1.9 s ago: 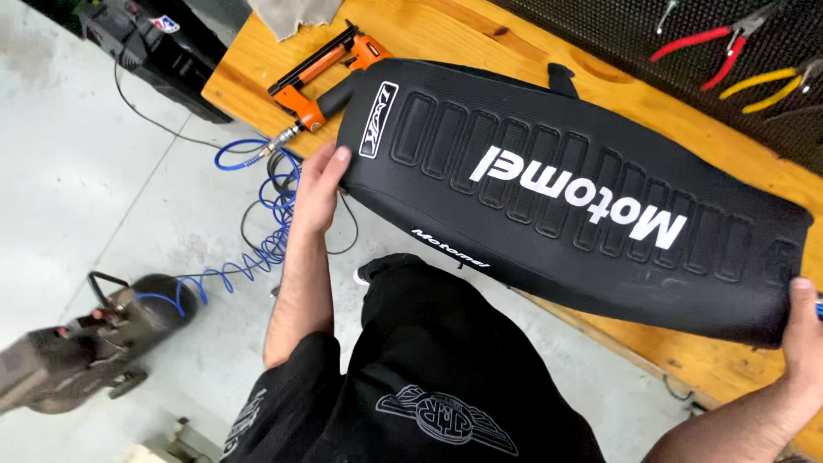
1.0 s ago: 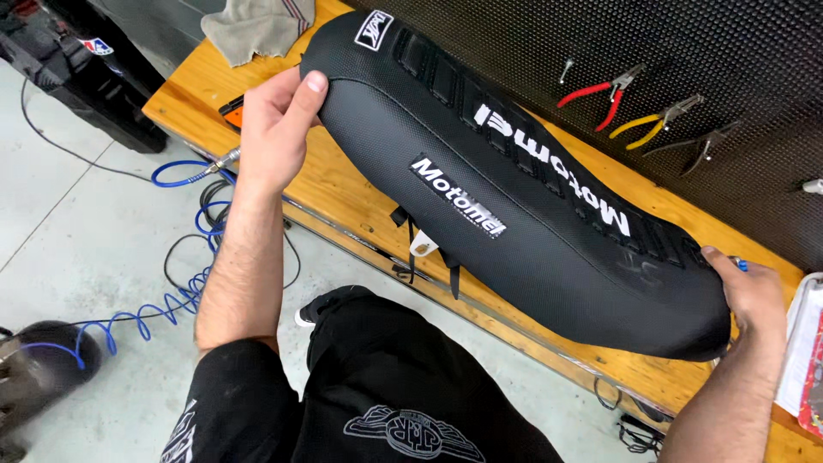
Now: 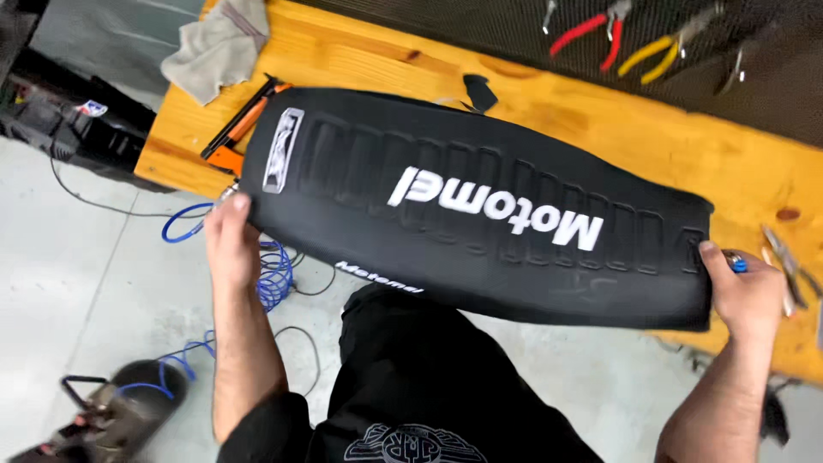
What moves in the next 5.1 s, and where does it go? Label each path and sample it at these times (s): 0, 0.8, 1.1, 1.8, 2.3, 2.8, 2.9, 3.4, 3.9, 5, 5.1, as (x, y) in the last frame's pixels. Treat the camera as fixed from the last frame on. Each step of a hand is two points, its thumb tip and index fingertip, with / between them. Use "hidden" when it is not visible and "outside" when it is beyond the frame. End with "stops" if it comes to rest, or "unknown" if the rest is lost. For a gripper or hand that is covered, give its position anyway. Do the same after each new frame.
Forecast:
black Motomel motorcycle seat: (476, 208) (469, 225) (457, 244) (512, 168) (581, 233) (559, 265) (571, 247) (568, 195) (571, 204) stops
blue lighter: (737, 264) (707, 283) (706, 333) (725, 317) (681, 328) (669, 336) (664, 339) (649, 349) (608, 357) (482, 293) (484, 293)
left hand: (243, 197)/(237, 227) (237, 170)/(255, 174) unknown
right hand: (706, 244)/(731, 285) (678, 269)/(684, 265) (674, 309)/(684, 304) (702, 290)/(722, 278) (696, 311)/(700, 316) (701, 289)/(700, 288) (705, 293)/(701, 290) (669, 330)/(667, 338) (622, 347)/(621, 348) (483, 301)/(495, 280) (481, 301)/(495, 280)

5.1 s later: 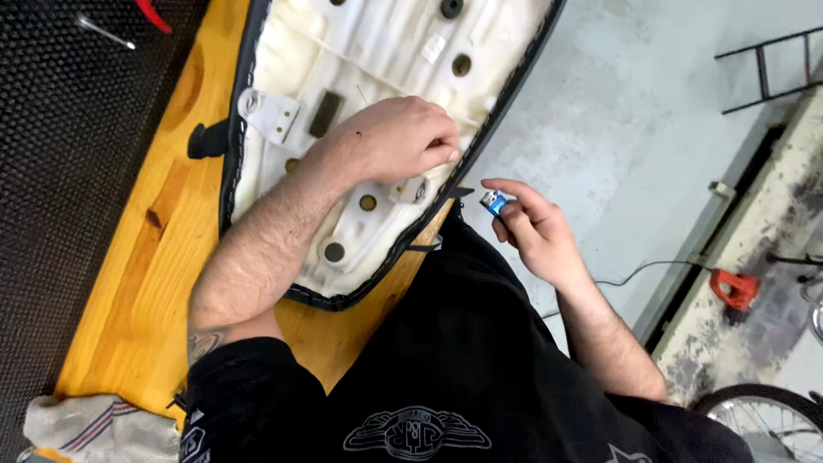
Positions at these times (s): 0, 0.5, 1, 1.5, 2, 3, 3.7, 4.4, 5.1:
blue lighter: (496, 203) (485, 230) (483, 210) (484, 186) (466, 174) (456, 169) (455, 171) (461, 163) (497, 206)
left hand: (451, 157)/(426, 165) (436, 170)/(433, 177) (429, 167)/(429, 174) (440, 175)/(442, 163) (431, 163)/(427, 165) (421, 153)/(416, 169) (416, 149)/(413, 164) (415, 145)/(401, 158) unknown
right hand: (506, 209)/(483, 186) (493, 233)/(472, 211) (494, 217)/(467, 194) (496, 194)/(468, 171) (486, 181)/(449, 170) (461, 178)/(444, 156) (453, 174)/(457, 167) (462, 165)/(464, 158) (496, 220)/(487, 188)

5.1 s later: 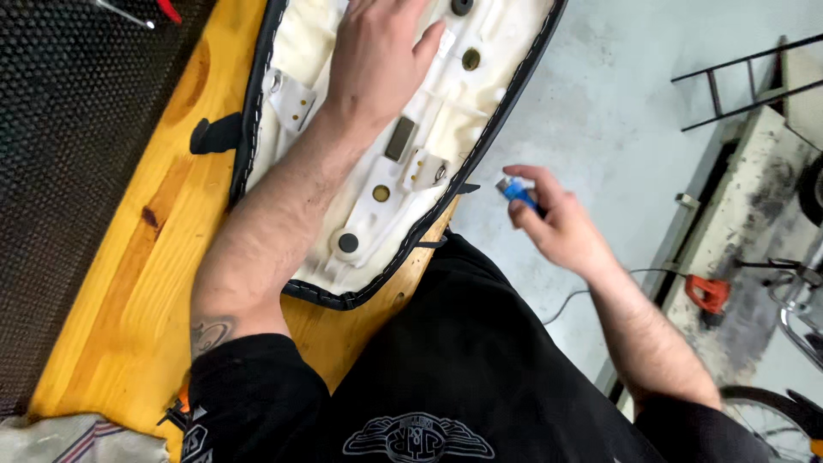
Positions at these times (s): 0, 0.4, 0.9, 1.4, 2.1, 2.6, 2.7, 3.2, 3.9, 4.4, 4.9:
black Motomel motorcycle seat: (411, 51) (411, 51) (411, 51) (411, 51) (411, 51) (411, 51) (411, 51) (411, 51) (415, 64) (424, 73) (434, 76)
blue lighter: (516, 192) (513, 228) (462, 208) (460, 210) (456, 210) (454, 209) (456, 209) (474, 205) (490, 216) (460, 254) (456, 254)
right hand: (515, 206)/(505, 175) (512, 233)/(492, 208) (461, 214)/(444, 194) (459, 214)/(447, 197) (455, 216)/(451, 198) (454, 215)/(450, 196) (456, 215)/(451, 196) (477, 216)/(473, 176) (486, 223)/(491, 212) (440, 255)/(435, 227) (438, 266)/(439, 212)

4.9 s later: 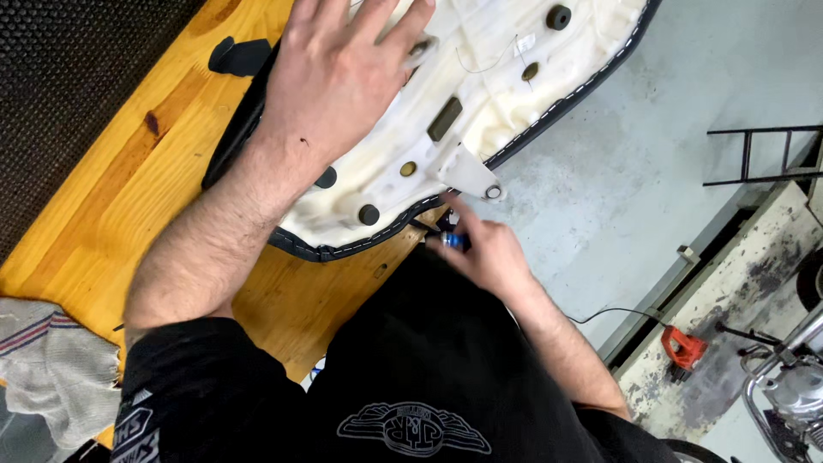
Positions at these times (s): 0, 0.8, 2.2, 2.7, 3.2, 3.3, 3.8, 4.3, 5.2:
black Motomel motorcycle seat: (476, 51) (479, 47) (473, 43) (476, 55) (478, 55) (475, 58) (488, 60) (495, 60) (542, 43)
blue lighter: (451, 240) (479, 194) (493, 180) hidden hidden hidden hidden hidden (499, 189)
left hand: (409, 63)/outside (416, 58)/(437, 3) (415, 55)/(429, 4) (464, 79)/(479, 49) (480, 89)/(488, 88) (473, 84)/(484, 88) (464, 73)/(480, 89) (494, 81)/(495, 96) (511, 109)/(492, 95)
right hand: (430, 247)/(445, 194) (473, 198)/(492, 199) (477, 187)/(476, 170) (481, 194)/(499, 197) (466, 190)/(480, 189) (468, 190)/(479, 189) (475, 199)/(480, 194) (474, 183)/(467, 164) (476, 183)/(488, 163)

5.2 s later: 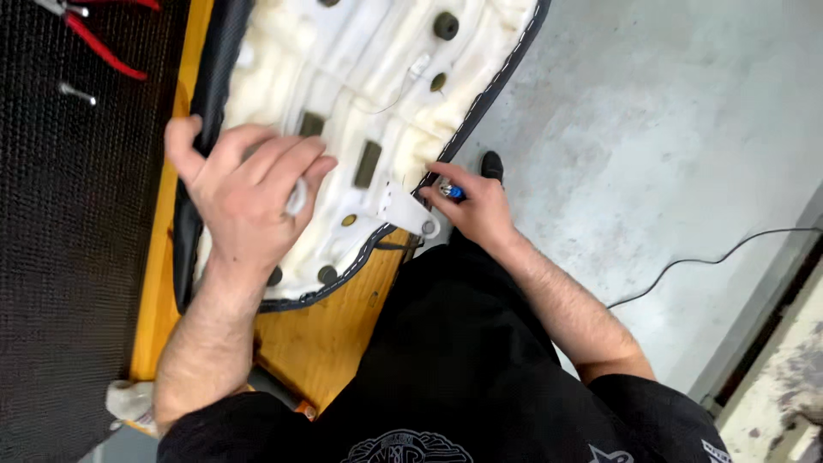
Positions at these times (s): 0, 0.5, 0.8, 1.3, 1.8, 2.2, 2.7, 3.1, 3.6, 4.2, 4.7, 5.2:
black Motomel motorcycle seat: (366, 64) (381, 45) (383, 60) (421, 76) (427, 66) (429, 64) (442, 64) (450, 65) (537, 86) (422, 53) (431, 56) (436, 57)
blue lighter: (451, 190) (463, 184) (466, 202) (454, 198) (500, 161) (615, 171) (496, 205) (455, 198) (457, 197) (460, 196) (463, 204) hidden
left hand: (336, 156)/(324, 145) (370, 175)/(352, 165) (404, 210)/(384, 191) (456, 255)/(453, 216) (458, 261)/(453, 222) (466, 261)/(457, 222) (477, 267)/(468, 233) (496, 280)/(483, 260) (523, 280)/(510, 256) (482, 274)/(447, 250) (479, 265)/(451, 246) (479, 266)/(451, 243)
right hand: (424, 194)/(429, 170) (444, 180)/(444, 175) (447, 200)/(440, 180) (445, 195)/(440, 188) (482, 149)/(474, 158) (590, 149)/(580, 164) (482, 207)/(486, 196) (459, 205)/(448, 186) (457, 203)/(449, 201) (455, 192)/(445, 184) (443, 198)/(453, 190) (449, 200)/(466, 204)

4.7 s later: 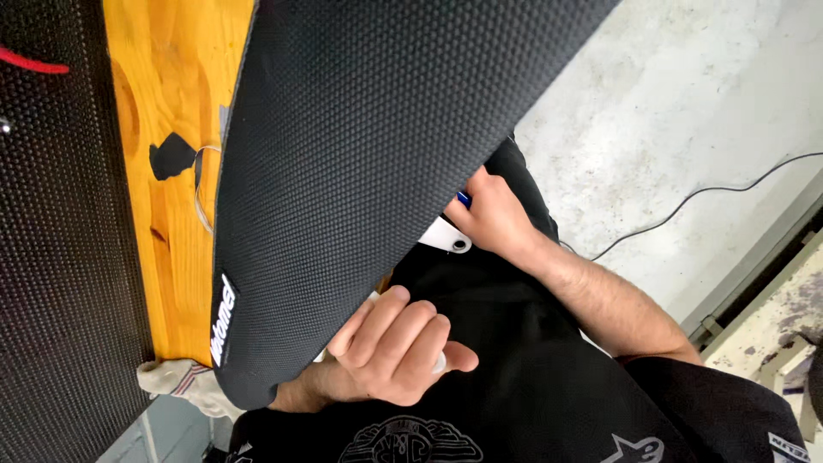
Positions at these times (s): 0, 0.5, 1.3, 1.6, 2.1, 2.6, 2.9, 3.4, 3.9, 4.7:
black Motomel motorcycle seat: (405, 71) (412, 71) (426, 73) (427, 73) (425, 72) (426, 72) (425, 72) (426, 68) (425, 70) (415, 69)
blue lighter: (463, 199) hidden hidden hidden hidden hidden hidden (486, 199) (462, 224) (476, 204)
right hand: (439, 194)/(451, 181) (446, 194)/(466, 199) (447, 199)/(467, 195) (446, 198)/(466, 192) (446, 196)/(466, 184) (446, 198)/(466, 181) (446, 198)/(466, 178) (460, 199)/(476, 174) (453, 217)/(449, 211) (453, 199)/(471, 189)

